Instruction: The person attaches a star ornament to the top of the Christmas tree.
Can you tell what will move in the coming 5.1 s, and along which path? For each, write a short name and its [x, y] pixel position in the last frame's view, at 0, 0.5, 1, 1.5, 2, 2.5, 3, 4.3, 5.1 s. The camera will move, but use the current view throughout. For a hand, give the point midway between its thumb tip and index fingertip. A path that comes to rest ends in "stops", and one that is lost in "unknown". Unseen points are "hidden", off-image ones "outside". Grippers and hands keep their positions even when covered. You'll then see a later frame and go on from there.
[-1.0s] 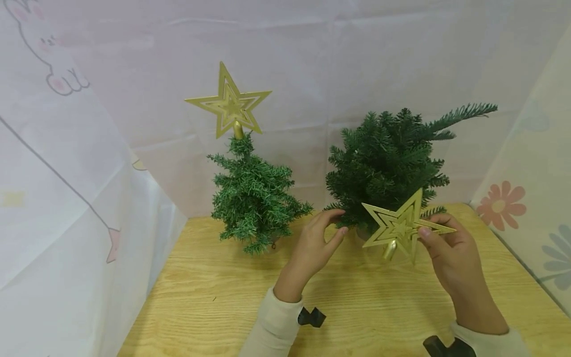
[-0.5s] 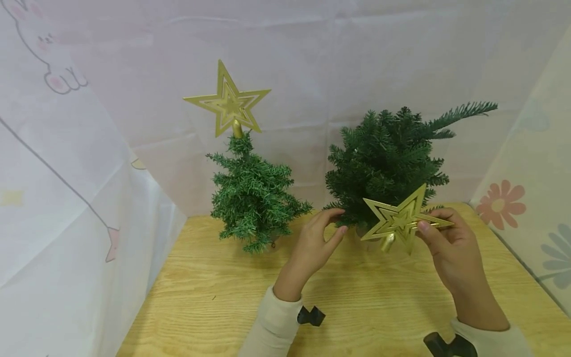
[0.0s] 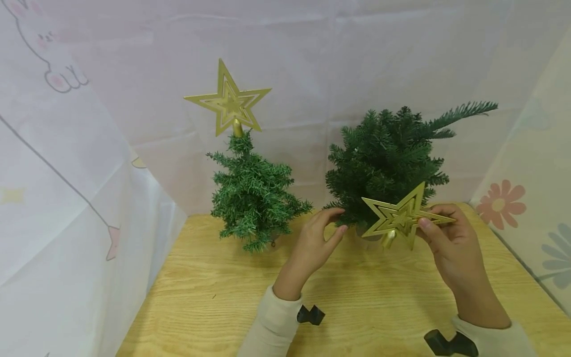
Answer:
gold star tree topper: [401, 217] [398, 212] [395, 211] [395, 208] [394, 205] [393, 200] [392, 195] [387, 177] [390, 166]
right hand: [419, 218] [417, 215] [412, 214] [414, 210] [413, 206] [413, 202] [411, 197] [408, 178] [411, 164]

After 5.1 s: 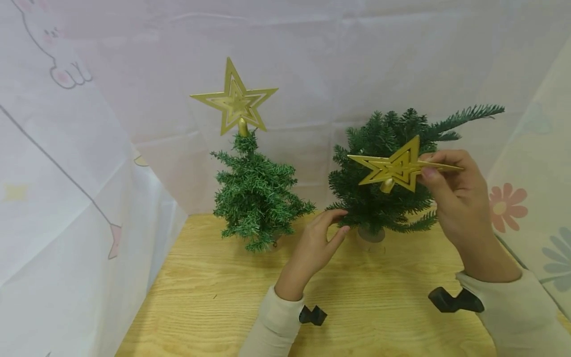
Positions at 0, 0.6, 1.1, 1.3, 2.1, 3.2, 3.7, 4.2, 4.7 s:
gold star tree topper: [397, 168] [400, 158] [400, 151] [399, 150] [403, 137] [407, 110] [403, 102] [406, 92] [399, 90]
right hand: [418, 166] [421, 156] [423, 149] [422, 147] [426, 135] [432, 109] [426, 98] [431, 87] [421, 84]

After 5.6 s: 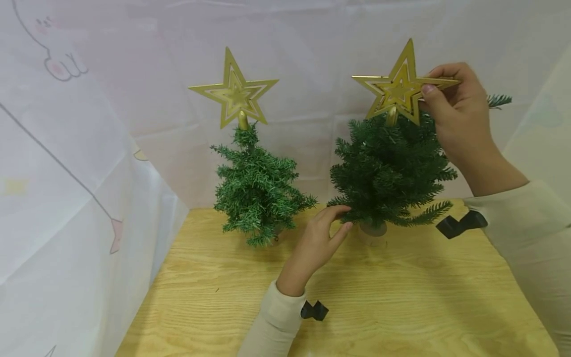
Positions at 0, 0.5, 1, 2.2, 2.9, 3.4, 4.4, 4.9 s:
gold star tree topper: [399, 89] [398, 93] [394, 99] [392, 104] [395, 100] stops
right hand: [419, 83] [415, 87] [409, 92] [406, 100] [409, 98] [411, 95] stops

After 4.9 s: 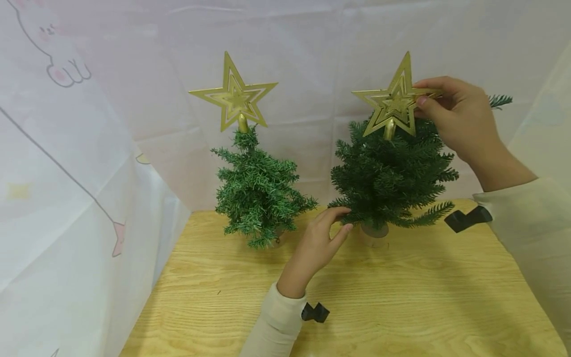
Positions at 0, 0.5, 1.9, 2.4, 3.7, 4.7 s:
right hand: [407, 94] [410, 93] [417, 90] [411, 91] [419, 92] [424, 84]

